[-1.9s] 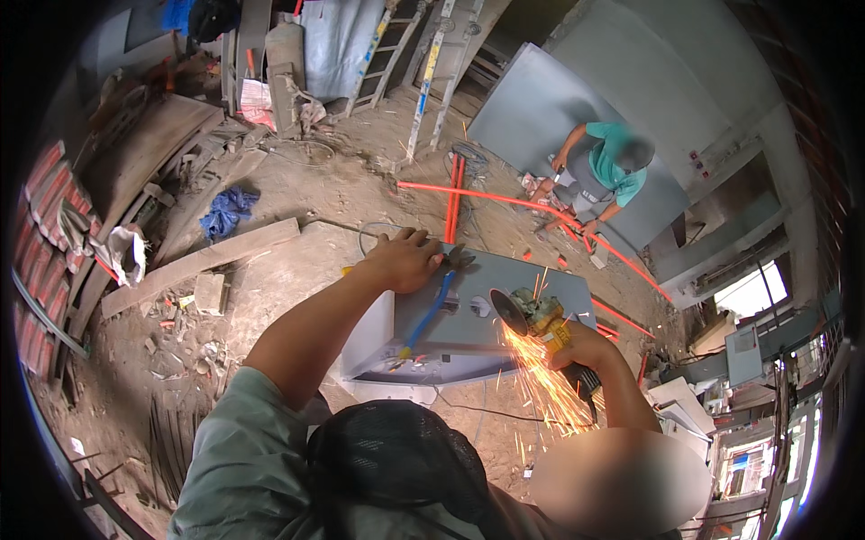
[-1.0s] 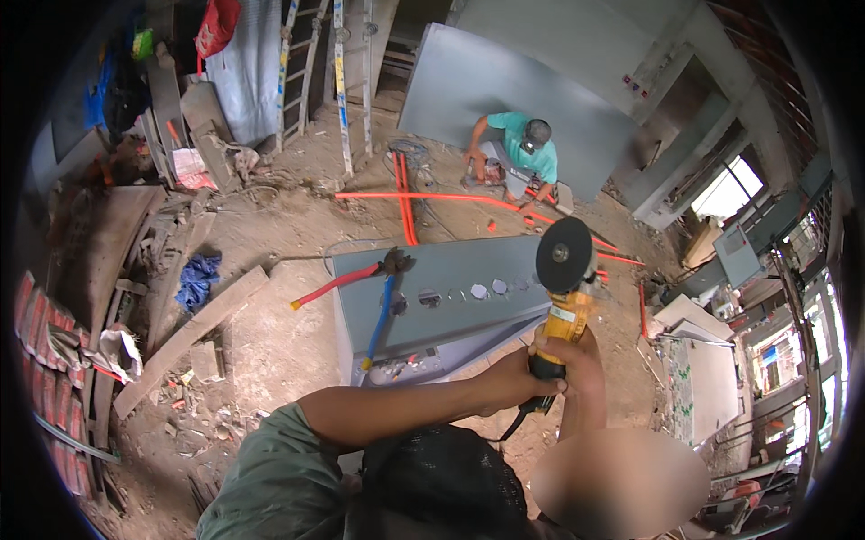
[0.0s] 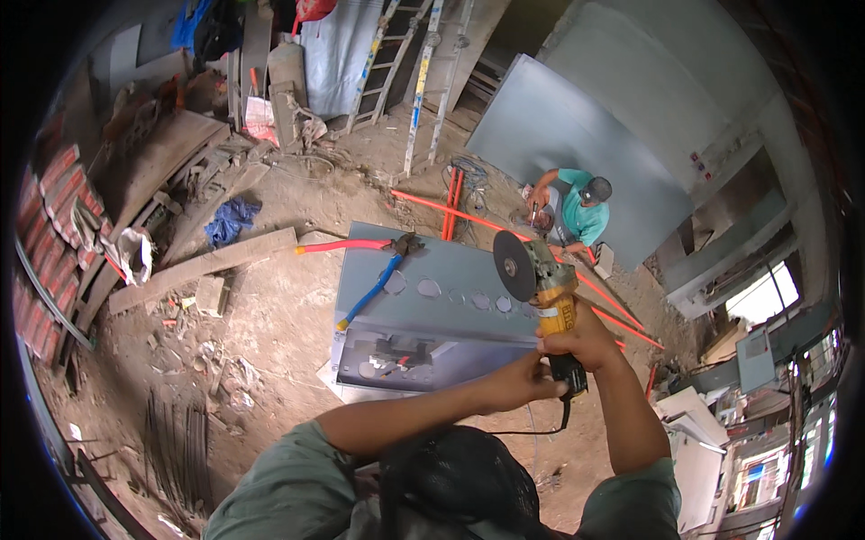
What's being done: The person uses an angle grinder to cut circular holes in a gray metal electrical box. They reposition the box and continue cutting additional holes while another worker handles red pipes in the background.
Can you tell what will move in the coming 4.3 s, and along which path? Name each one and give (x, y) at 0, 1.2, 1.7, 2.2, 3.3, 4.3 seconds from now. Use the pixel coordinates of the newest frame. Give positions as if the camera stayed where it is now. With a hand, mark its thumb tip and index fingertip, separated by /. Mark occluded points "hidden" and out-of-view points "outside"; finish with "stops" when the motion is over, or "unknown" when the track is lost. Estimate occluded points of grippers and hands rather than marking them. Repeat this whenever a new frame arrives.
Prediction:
yellow and black angle grinder: (556, 316) (515, 290) (513, 289) (514, 289) (530, 273) (513, 283)
left hand: (560, 387)/(561, 369) (393, 257)/(387, 234) stops
right hand: (540, 346)/(544, 308) (528, 317)/(502, 296) (529, 316)/(503, 296) (529, 316)/(501, 298) (543, 300)/(518, 277) (533, 311)/(508, 294)

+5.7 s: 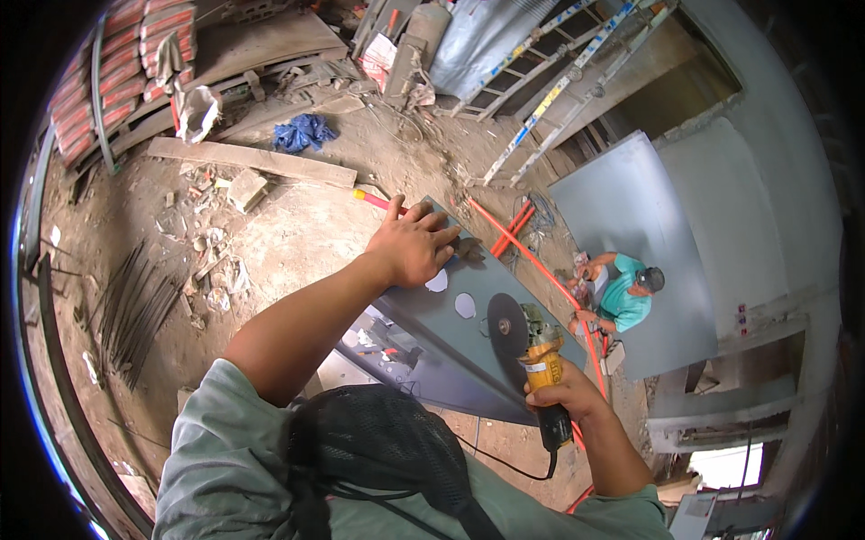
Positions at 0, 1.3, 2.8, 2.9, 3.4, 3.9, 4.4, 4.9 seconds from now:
yellow and black angle grinder: (542, 370) (527, 379) (596, 352) (596, 347) (607, 329) (578, 319) (570, 311) (565, 310)
left hand: (448, 251)/(453, 227) (454, 252)/(459, 226) (528, 367)/(518, 353) (545, 404)/(538, 390) (453, 330)/(445, 313) (445, 233)/(432, 201) (452, 246)/(435, 213) unknown
right hand: (532, 400)/(527, 366) (507, 404)/(513, 374) (587, 381)/(580, 347) (589, 376)/(580, 343) (605, 358)/(602, 321) (598, 340)/(586, 304) (597, 321)/(577, 295) (590, 319)/(571, 296)

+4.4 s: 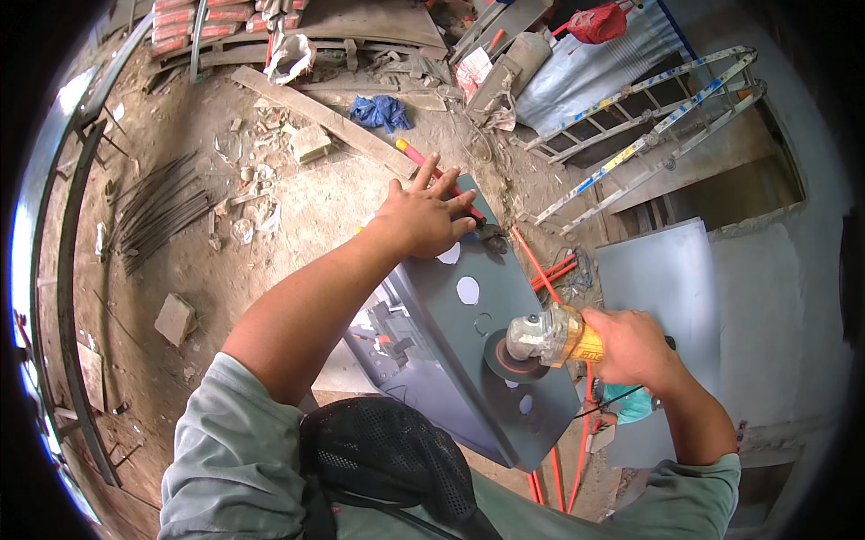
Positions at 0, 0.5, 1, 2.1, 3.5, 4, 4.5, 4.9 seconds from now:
yellow and black angle grinder: (576, 339) (570, 335) (566, 333) (620, 452) (481, 525) (459, 520) (487, 507) (514, 511)
right hand: (601, 359)/(588, 323) (595, 354)/(581, 321) (592, 352)/(578, 318) (607, 466)/(614, 438) outside/(454, 517) (463, 535)/(440, 521) (489, 525)/(464, 504) (514, 528)/(491, 507)

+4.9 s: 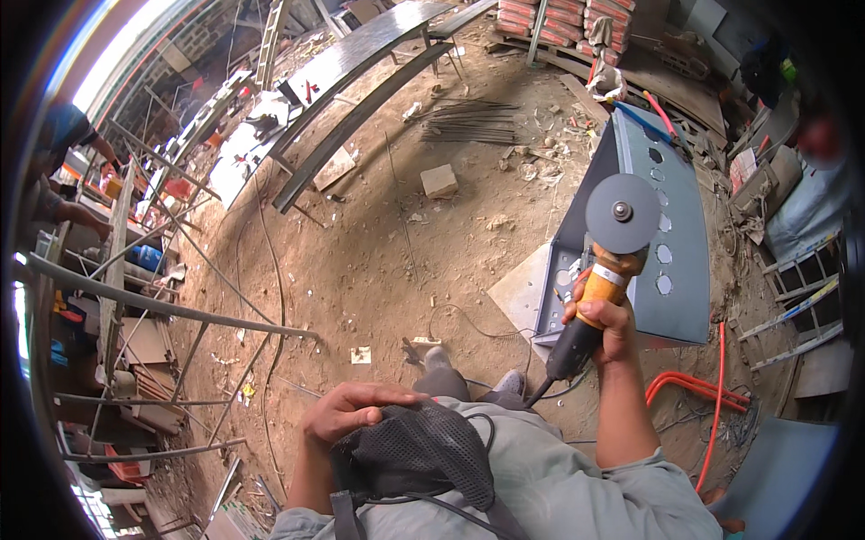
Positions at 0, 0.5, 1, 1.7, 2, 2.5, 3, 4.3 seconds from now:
yellow and black angle grinder: (603, 286) (687, 312) (812, 365) (765, 210) (721, 176) (701, 157) (693, 155) (689, 152)
left hand: (379, 420)/(413, 401) (390, 403)/(425, 390) (599, 390)/(612, 363) (649, 260)/(615, 240) (647, 260)/(615, 242) (631, 258)/(604, 258) (631, 258)/(601, 257) (632, 255)/(599, 253)
right hand: (588, 305)/(587, 272) (672, 338)/(676, 286) (801, 379)/(809, 339) (771, 238)/(759, 217) (734, 204)/(718, 186) (717, 180)/(700, 167) (713, 176)/(692, 163) (708, 173)/(689, 163)

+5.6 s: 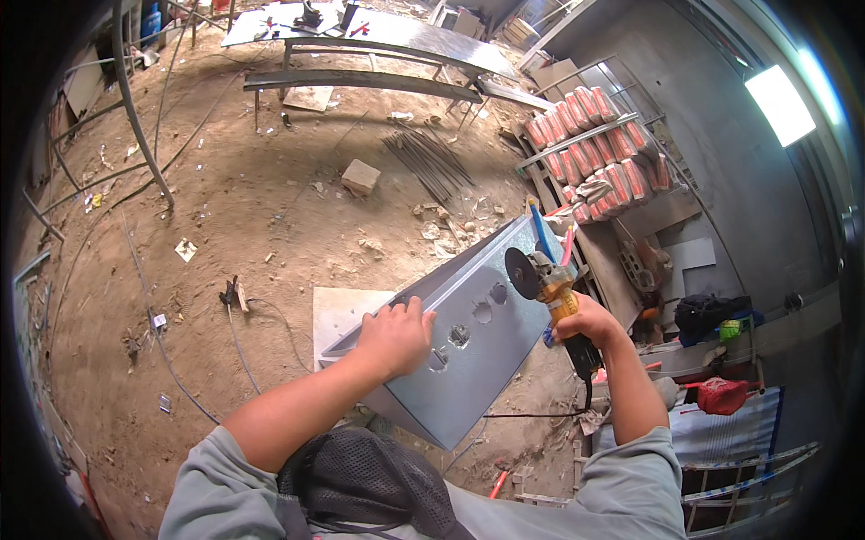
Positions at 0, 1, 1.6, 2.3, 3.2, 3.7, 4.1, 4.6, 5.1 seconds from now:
yellow and black angle grinder: (560, 301) (559, 305) (582, 306) (572, 290) (567, 279) (568, 280) (580, 274) (575, 272) (571, 267)
left hand: (430, 315)/(412, 314) (431, 315)/(415, 311) (428, 315)/(409, 313) (423, 310)/(392, 305) stops
right hand: (557, 331)/(552, 310) (555, 334)/(546, 311) (580, 335)/(572, 311) (578, 319)/(568, 297) (577, 309)/(560, 284) (579, 308)/(561, 283) (592, 301)/(576, 276) (590, 300)/(571, 274) (587, 295)/(567, 271)

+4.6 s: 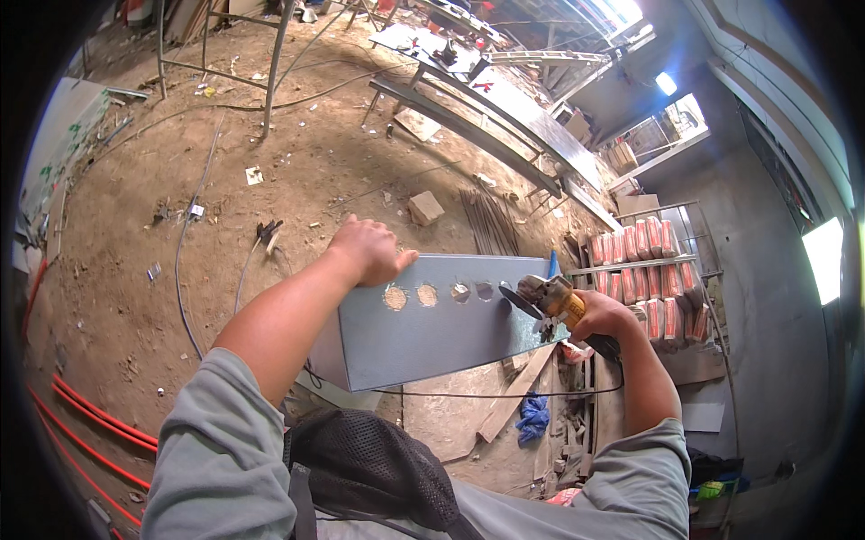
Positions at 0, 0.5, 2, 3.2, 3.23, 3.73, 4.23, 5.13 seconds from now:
yellow and black angle grinder: (569, 309) (567, 304) (540, 339) (512, 329) (512, 326) (514, 313) (514, 320) (329, 223)
left hand: (413, 253)/(388, 244) (414, 254)/(389, 245) (413, 273)/(402, 269) (418, 283)/(431, 276) (418, 281)/(432, 276) (418, 280)/(437, 280) (416, 279)/(433, 284) (248, 232)/(305, 252)
right hand: (575, 341)/(565, 314) (573, 337)/(562, 311) (518, 357)/(529, 345) (481, 321)/(495, 334) (481, 318)/(495, 332) (485, 304)/(499, 320) (483, 310)/(497, 326) (304, 203)/(330, 213)

